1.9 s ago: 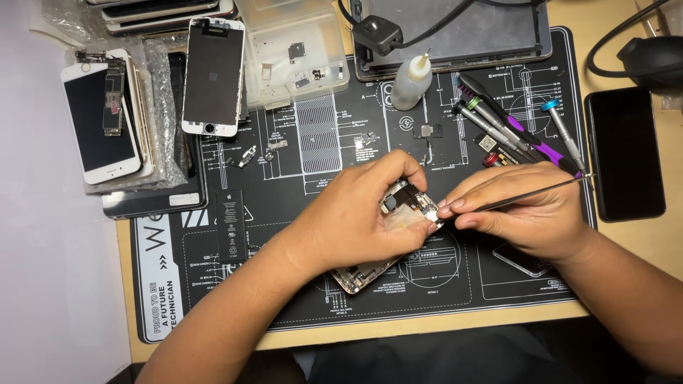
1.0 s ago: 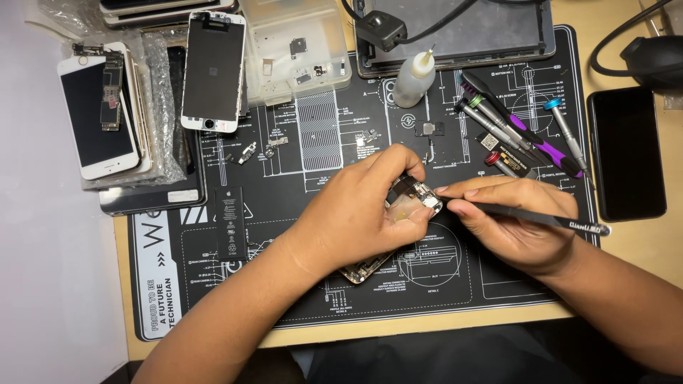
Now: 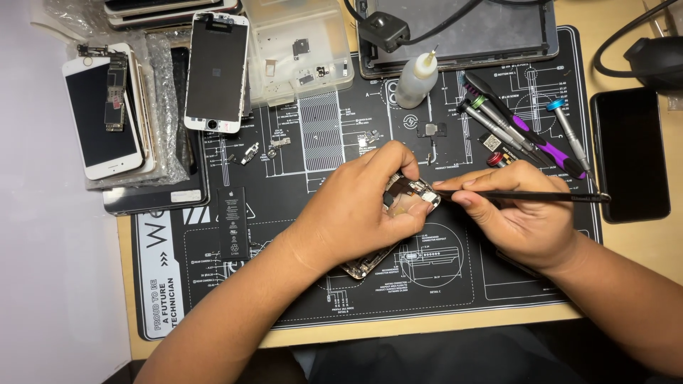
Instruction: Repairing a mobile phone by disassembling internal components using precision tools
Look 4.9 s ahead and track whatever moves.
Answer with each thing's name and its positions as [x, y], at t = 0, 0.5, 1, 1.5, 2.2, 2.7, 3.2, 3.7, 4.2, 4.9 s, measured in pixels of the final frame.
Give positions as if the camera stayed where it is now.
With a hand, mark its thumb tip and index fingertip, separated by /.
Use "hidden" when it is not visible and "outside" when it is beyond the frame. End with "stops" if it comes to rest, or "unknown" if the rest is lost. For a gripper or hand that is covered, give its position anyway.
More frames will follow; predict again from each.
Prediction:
black tweezers: [523, 195] [512, 215] [505, 193] [506, 198] [512, 196] [496, 207] [499, 178] [491, 197] [497, 169] [481, 223]
left hand: [418, 210]/[407, 179] [421, 211]/[409, 182] [418, 208]/[408, 183] [416, 208]/[404, 183] [418, 207]/[406, 182] [414, 206]/[407, 187] [416, 210]/[404, 195] [411, 198]/[411, 192] [405, 207]/[409, 200] [406, 203]/[409, 193]
right hand: [457, 197]/[467, 193] [451, 206]/[463, 202] [450, 197]/[454, 195] [451, 199]/[457, 195] [454, 199]/[464, 193] [444, 205]/[447, 200] [453, 191]/[453, 187] [445, 200]/[447, 195] [450, 190]/[452, 190] [436, 212]/[443, 206]

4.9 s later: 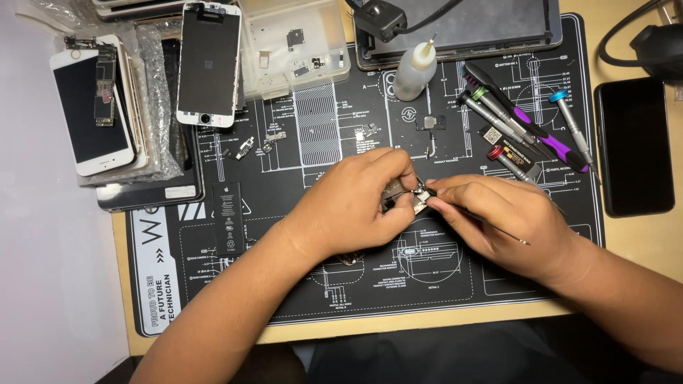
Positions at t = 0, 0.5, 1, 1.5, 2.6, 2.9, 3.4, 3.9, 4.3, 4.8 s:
phone rear housing: [384, 218] [384, 217] [384, 216] [384, 218] [398, 223] [394, 223] [393, 235] [394, 235] [401, 238] [401, 238]
black tweezers: [480, 219] [503, 174] [496, 198] [504, 175] [507, 172] [501, 172] [471, 203] [449, 213] [483, 187] [522, 108]
small flex cable assembly: [417, 195] [418, 196] [417, 193] [411, 195] [417, 209] [396, 177] [400, 147] [447, 142] [444, 145] [491, 135]
left hand: [404, 198]/[407, 188] [395, 203]/[403, 191] [411, 189]/[405, 183] [400, 191]/[399, 185] [414, 200]/[409, 202] [386, 172]/[383, 172] [394, 140]/[393, 144] [442, 140]/[445, 120] [444, 134]/[455, 118] [483, 129]/[474, 122]
right hand: [434, 208]/[441, 202] [449, 186]/[446, 185] [446, 195]/[449, 192] [454, 183]/[456, 179] [453, 208]/[509, 199] [458, 216]/[508, 200] [447, 232]/[459, 230] [443, 232]/[471, 236] [465, 201]/[506, 213] [496, 125]/[518, 119]

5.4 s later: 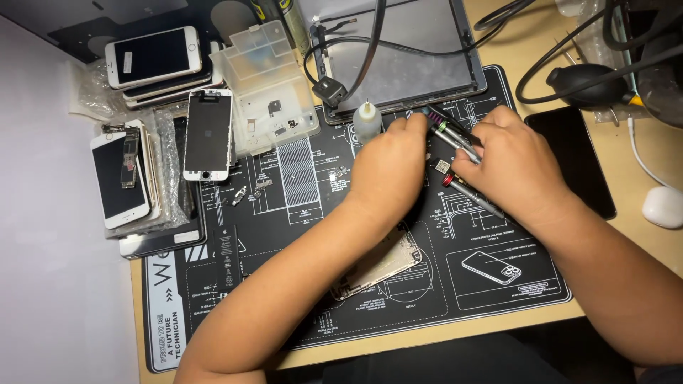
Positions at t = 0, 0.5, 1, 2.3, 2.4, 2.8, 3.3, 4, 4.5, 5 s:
phone rear housing: [376, 262] [376, 262] [375, 259] [364, 249] [366, 248] [366, 242] [365, 243] [367, 247] [365, 250] [362, 251]
black tweezers: [465, 133] [473, 133] [480, 134] [470, 128] [467, 128] [460, 135] stops
red-capped screwdriver: [475, 196] [475, 196] [475, 196] [475, 196] [475, 196] [460, 197] [456, 205] [431, 202] [355, 221] [334, 220]
left hand: [406, 147]/[414, 136] [408, 129]/[413, 127] [354, 248]/[344, 228] [339, 286]/[340, 234] [339, 287]/[341, 234] [336, 278]/[341, 221] [334, 279]/[333, 223] [339, 287]/[336, 237] [348, 237]/[334, 229] [345, 234]/[340, 230]
right hand: [461, 156]/[480, 156] [470, 153]/[489, 156] [475, 144]/[500, 155] [491, 134]/[489, 132] [493, 132]/[486, 127] [467, 209]/[492, 198] [465, 210]/[480, 206] [457, 188]/[451, 192] [382, 235]/[406, 182] [357, 227]/[369, 203]

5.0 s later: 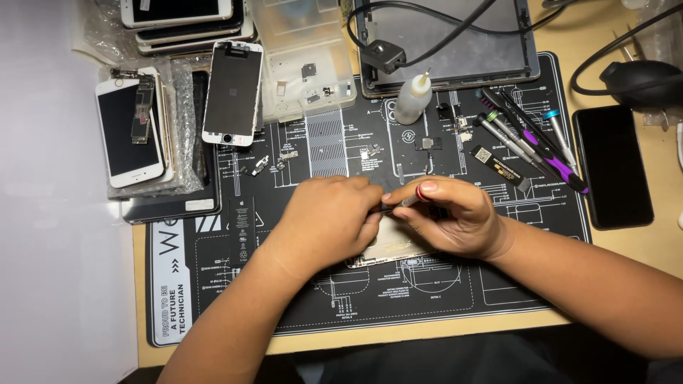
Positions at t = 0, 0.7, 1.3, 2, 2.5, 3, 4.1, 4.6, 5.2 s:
red-capped screwdriver: [408, 199] [404, 197] [403, 198] [415, 214] [410, 210] [403, 209] [401, 203] [415, 191] [412, 196]
left hand: [376, 218]/[369, 213] [371, 215]/[367, 214] [371, 215]/[366, 214] [393, 234]/[389, 234] [378, 220]/[383, 214] [367, 218]/[365, 210] [367, 224]/[361, 221] [374, 220]/[366, 211] [380, 213]/[371, 212]
right hand: [397, 211]/[420, 185] [391, 210]/[410, 184] [391, 210]/[409, 182] [400, 221]/[397, 230] [397, 222]/[397, 220] [394, 215]/[411, 202] [394, 211]/[409, 194] [412, 203]/[438, 173] [404, 208]/[433, 182]

